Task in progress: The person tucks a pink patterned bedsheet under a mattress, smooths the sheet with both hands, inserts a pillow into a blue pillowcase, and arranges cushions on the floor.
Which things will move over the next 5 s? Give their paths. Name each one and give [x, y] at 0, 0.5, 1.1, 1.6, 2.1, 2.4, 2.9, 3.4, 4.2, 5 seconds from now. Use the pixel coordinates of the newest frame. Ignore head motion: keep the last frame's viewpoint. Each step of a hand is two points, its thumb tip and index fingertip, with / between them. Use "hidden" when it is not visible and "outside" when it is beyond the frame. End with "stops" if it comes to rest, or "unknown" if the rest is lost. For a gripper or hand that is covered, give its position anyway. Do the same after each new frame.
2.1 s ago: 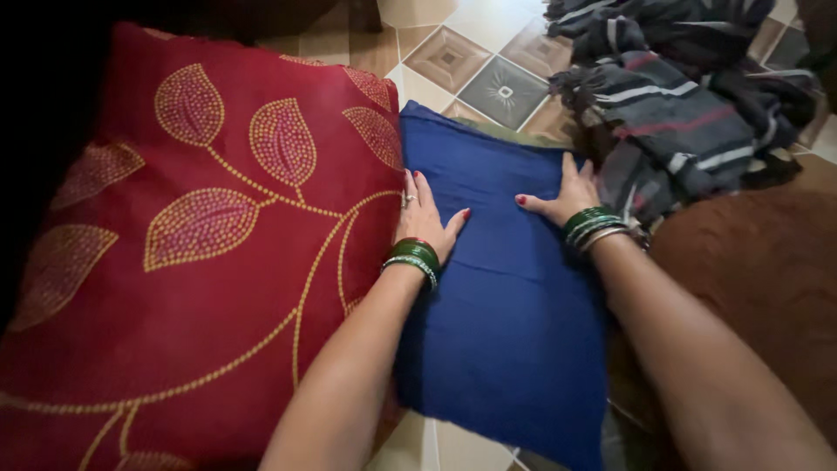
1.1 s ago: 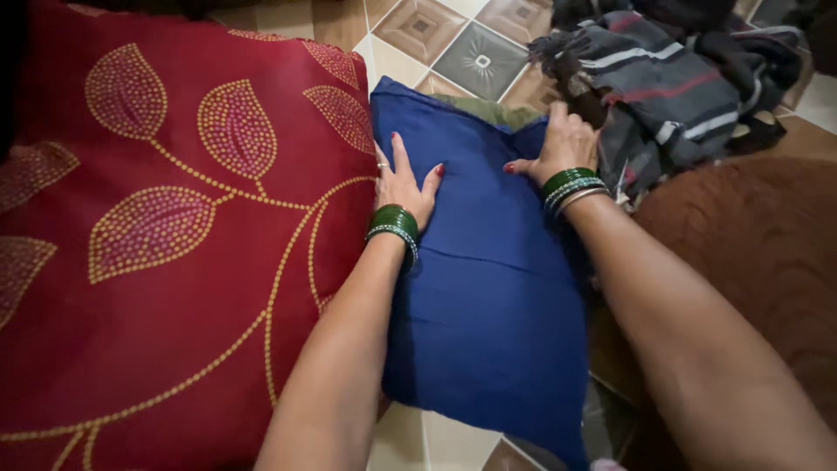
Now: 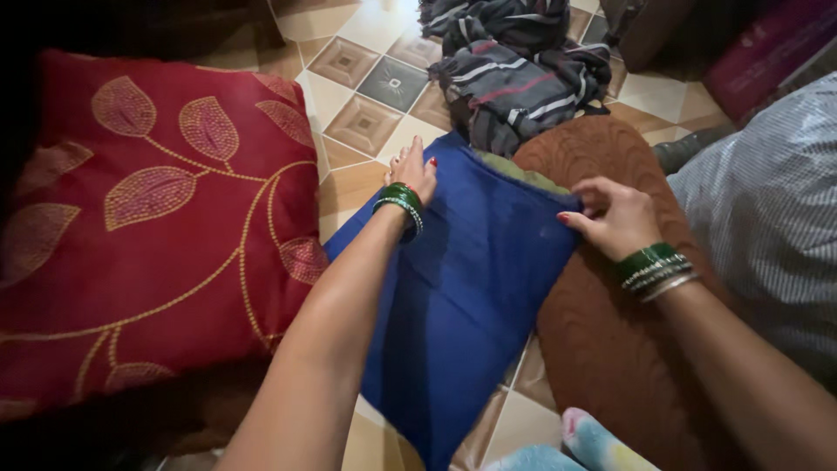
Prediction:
pillow in blue pillowcase: [451, 288] [464, 285] [489, 281] [451, 269] [437, 227] [411, 319] [424, 313] [401, 294] [394, 285] [417, 298]
left hand: [433, 163]/[415, 136] [435, 165]/[419, 171] [455, 172]/[418, 170] [339, 186]/[346, 191] [329, 158]/[329, 180] [254, 258]/[245, 271] [265, 250]/[241, 234] [171, 183]/[155, 186] [290, 187]/[243, 177] [300, 199]/[286, 202]
right hand: [563, 218]/[576, 188] [622, 188]/[629, 189] [632, 157]/[636, 158] [572, 92]/[577, 79] [470, 68]/[461, 45] [426, 228]/[403, 220] [423, 214]/[418, 196] [436, 187]/[444, 178] [416, 195]/[431, 199] [414, 143]/[413, 144]

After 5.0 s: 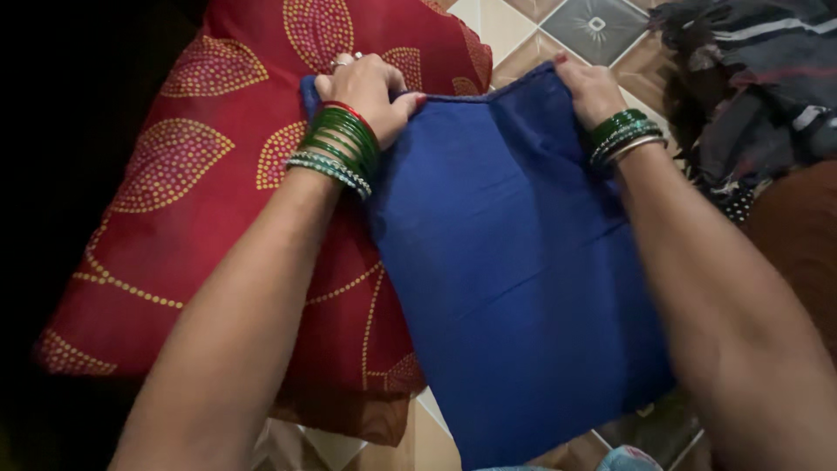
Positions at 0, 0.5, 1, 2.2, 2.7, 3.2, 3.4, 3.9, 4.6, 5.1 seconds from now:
pillow in blue pillowcase: [507, 255] [507, 253] [486, 234] [472, 296] [424, 189] [438, 185] [461, 195] [472, 243] [480, 275] [476, 328]
left hand: [420, 101]/[400, 99] [447, 141]/[403, 100] [418, 165]/[380, 119] [348, 188]/[302, 179] [228, 165]/[211, 133] [272, 108]/[193, 33] [393, 95]/outside [468, 200]/[386, 90] [442, 205]/[380, 174] [345, 375]/[268, 306]
right hand: [565, 64]/[561, 65] [534, 54]/[531, 68] unknown

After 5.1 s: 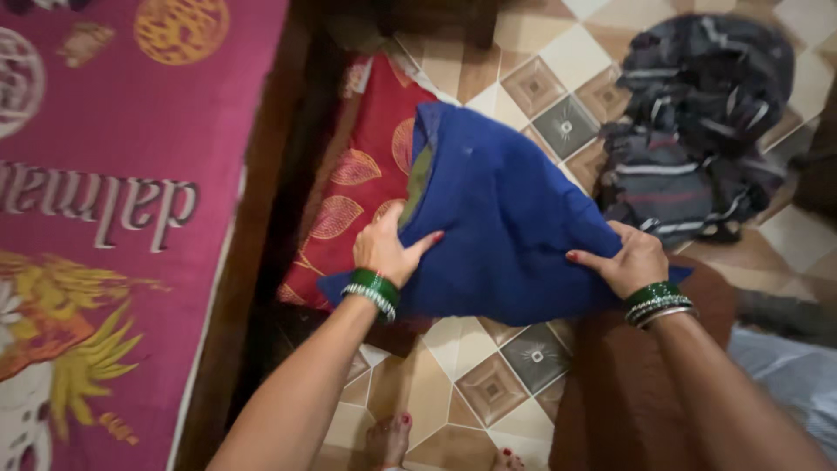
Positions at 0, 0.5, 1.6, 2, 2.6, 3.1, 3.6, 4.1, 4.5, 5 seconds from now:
pillow in blue pillowcase: [504, 222] [272, 400] outside outside outside outside outside outside [61, 468] [100, 433]
left hand: [441, 234]/[403, 202] [168, 439]/[121, 419] outside outside outside outside outside outside outside outside
right hand: [568, 254]/[592, 232] [354, 363]/[372, 310] outside outside/[218, 425] outside outside outside outside outside outside

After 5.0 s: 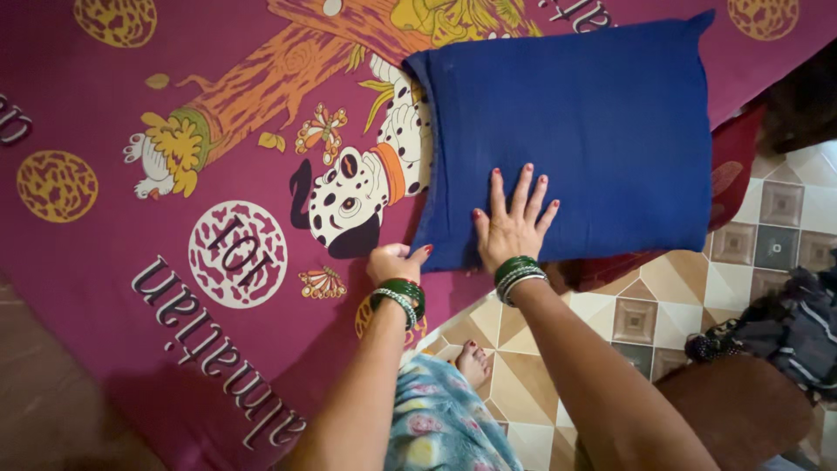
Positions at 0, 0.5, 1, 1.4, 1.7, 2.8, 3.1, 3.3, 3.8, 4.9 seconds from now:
pillow in blue pillowcase: [565, 147] [589, 129] [623, 121] [635, 109] [614, 112] [445, 241] [442, 242] [439, 226] [462, 218] [460, 370]
left hand: [430, 248]/[411, 253] [439, 231]/[426, 239] [447, 222]/[436, 207] [534, 160]/[523, 121] [585, 161]/[566, 104] [428, 308]/[391, 254] [415, 288]/[350, 248] [402, 252]/[319, 230] [400, 231]/[299, 222] [321, 330]/[297, 293]
right hand: [476, 212]/[497, 172] [476, 252]/[461, 207] [477, 251]/[468, 207] [585, 178]/[597, 150] [587, 173]/[605, 140] [512, 178]/[548, 138] [575, 209]/[606, 202] [578, 194]/[612, 193] [576, 199]/[615, 200] [589, 348]/[627, 331]

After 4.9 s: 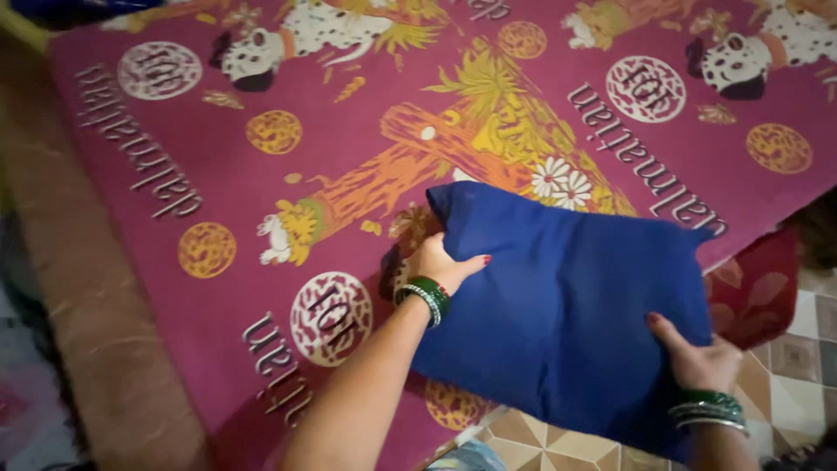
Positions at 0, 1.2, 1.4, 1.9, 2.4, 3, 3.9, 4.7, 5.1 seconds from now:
pillow in blue pillowcase: [562, 314] [591, 214] [577, 200] [503, 153] [413, 94] [381, 89] [367, 82] stops
left hand: [486, 258]/[463, 241] [518, 126]/[493, 112] [496, 96]/[471, 84] outside outside outside outside stops
right hand: [654, 314]/[680, 315] [665, 195]/[685, 208] [638, 173]/[659, 183] [549, 102]/[573, 127] [454, 9]/[470, 39] [404, 2]/[412, 22] [373, 13]/[388, 35] outside outside

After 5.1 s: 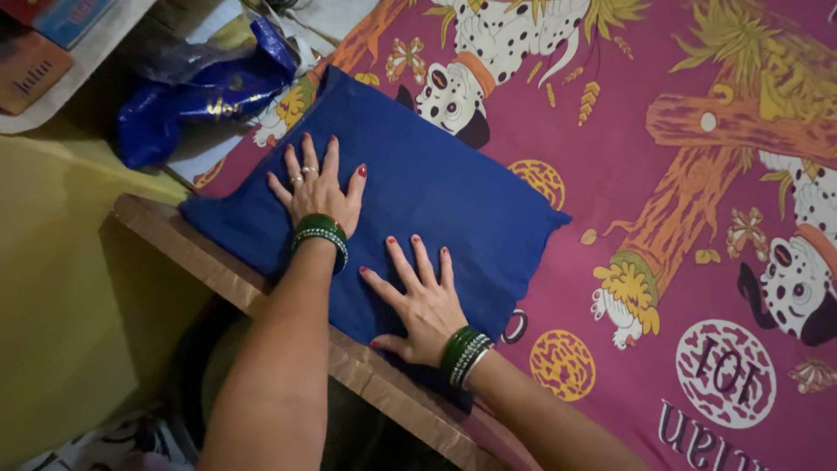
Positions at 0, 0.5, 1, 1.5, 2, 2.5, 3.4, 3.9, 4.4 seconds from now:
pillow in blue pillowcase: [386, 229] [377, 212] [359, 220] [315, 170] stops
left hand: [361, 171]/[331, 138] [351, 160]/[322, 127] [407, 160]/[393, 113] [571, 326]/[576, 241] [589, 350]/[601, 241] [644, 312]/[639, 238] outside outside outside
right hand: [373, 346]/[361, 270] [410, 285]/[434, 231] [419, 309]/[429, 254] [690, 332]/[682, 315] [830, 432]/outside outside outside outside outside

